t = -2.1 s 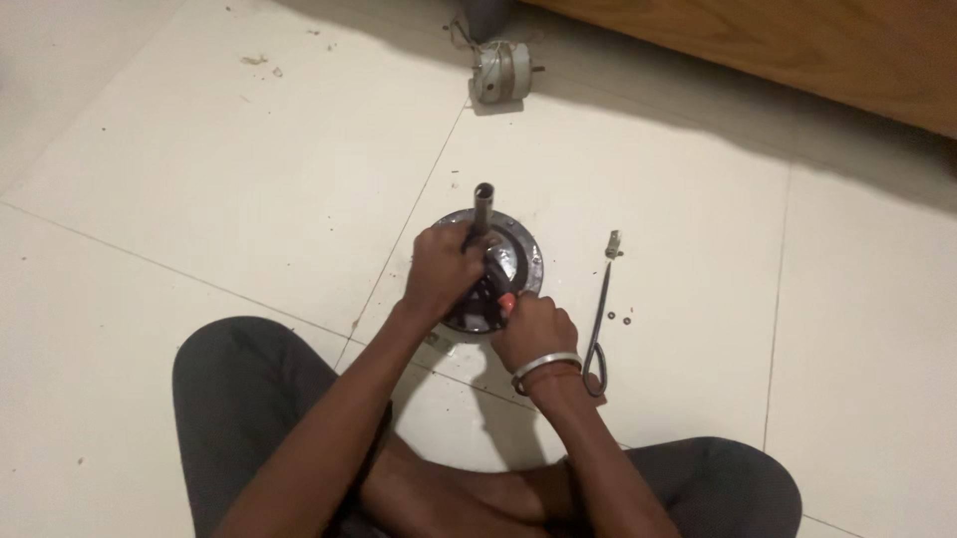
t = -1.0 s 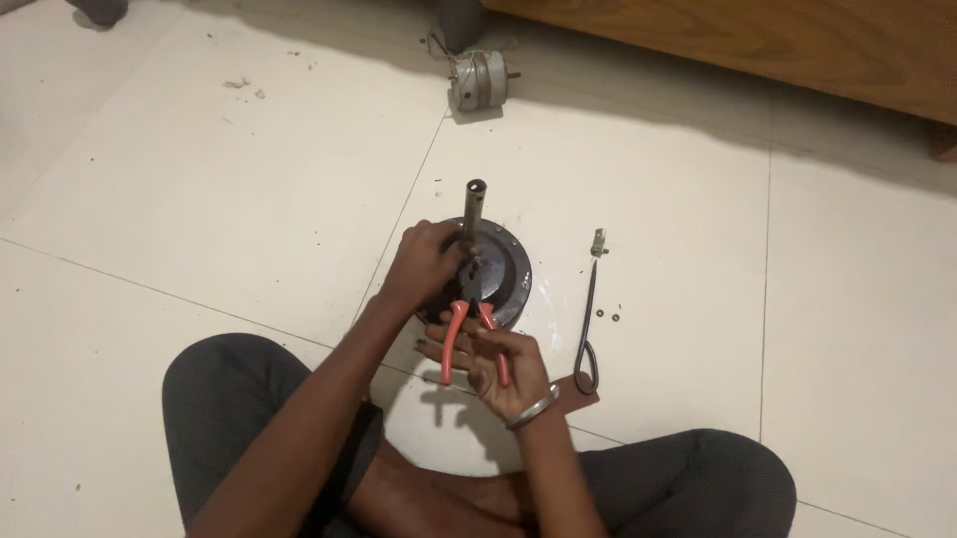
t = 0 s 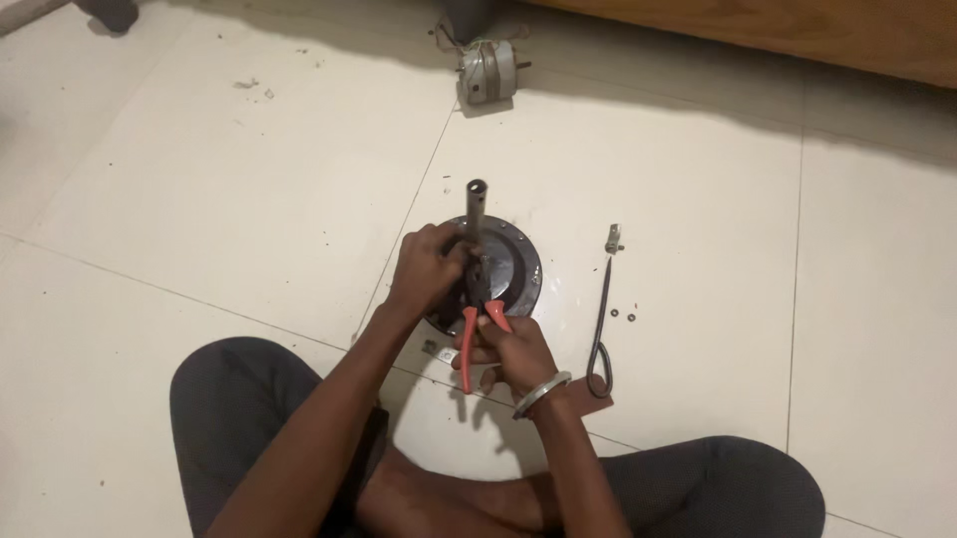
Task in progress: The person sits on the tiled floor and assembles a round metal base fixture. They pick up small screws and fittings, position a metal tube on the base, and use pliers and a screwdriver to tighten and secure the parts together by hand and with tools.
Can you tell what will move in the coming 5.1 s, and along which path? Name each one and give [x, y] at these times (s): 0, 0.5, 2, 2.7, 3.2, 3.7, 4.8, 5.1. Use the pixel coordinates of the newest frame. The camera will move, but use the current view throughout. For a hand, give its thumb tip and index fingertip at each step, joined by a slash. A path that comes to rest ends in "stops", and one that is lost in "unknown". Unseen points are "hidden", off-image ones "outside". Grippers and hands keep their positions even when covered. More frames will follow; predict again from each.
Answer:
red-handled pliers: [481, 315] [490, 316] [486, 307] [507, 382] [567, 380] [546, 358] [503, 359] [503, 359]
small metal bracket with bolt: [615, 239] [615, 239] [615, 239] [615, 239] [615, 239] [615, 239] [615, 239] [594, 231]
left hand: [465, 245]/[470, 231] [471, 247]/[478, 241] [469, 238]/[472, 232] [482, 246]/[469, 210] [474, 234]/[481, 223] [487, 328]/[467, 258] unknown
right hand: [485, 318]/[467, 328] [493, 325]/[471, 313] [488, 343]/[464, 306] [510, 373]/[487, 375] [577, 371]/[552, 375] [510, 384]/[554, 353] [612, 247]/[638, 245] [602, 246]/[607, 247]

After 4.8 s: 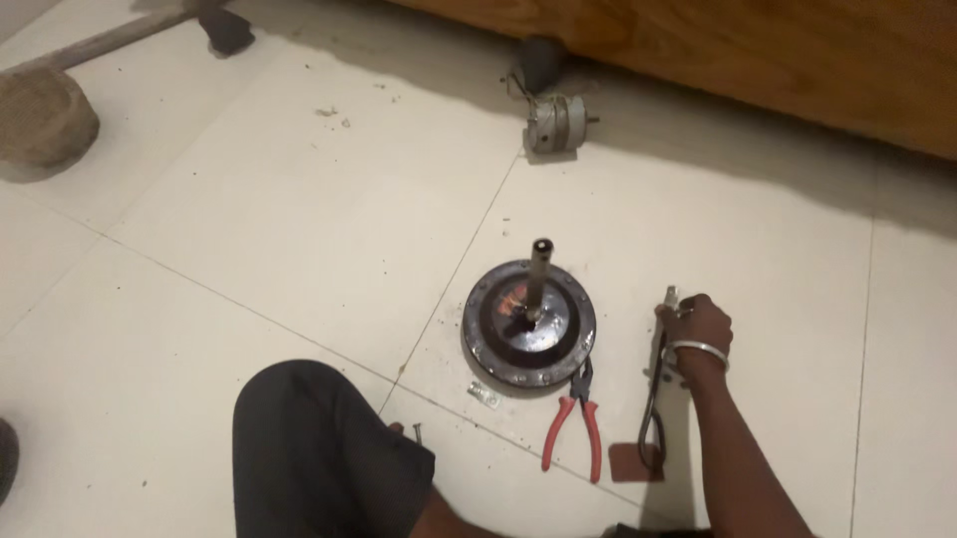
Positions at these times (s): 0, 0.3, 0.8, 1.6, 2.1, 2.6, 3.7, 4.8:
small metal bracket with bolt: [670, 302] [654, 296] [590, 269] [568, 276] [547, 265] [534, 261] [546, 251] [550, 258]
right hand: [662, 307]/[688, 307] [655, 307]/[659, 308] [602, 281]/[599, 268] [575, 294]/[571, 286] [563, 290]/[565, 283] [538, 281]/[546, 278] [554, 263]/[559, 248] [620, 318]/[628, 308]

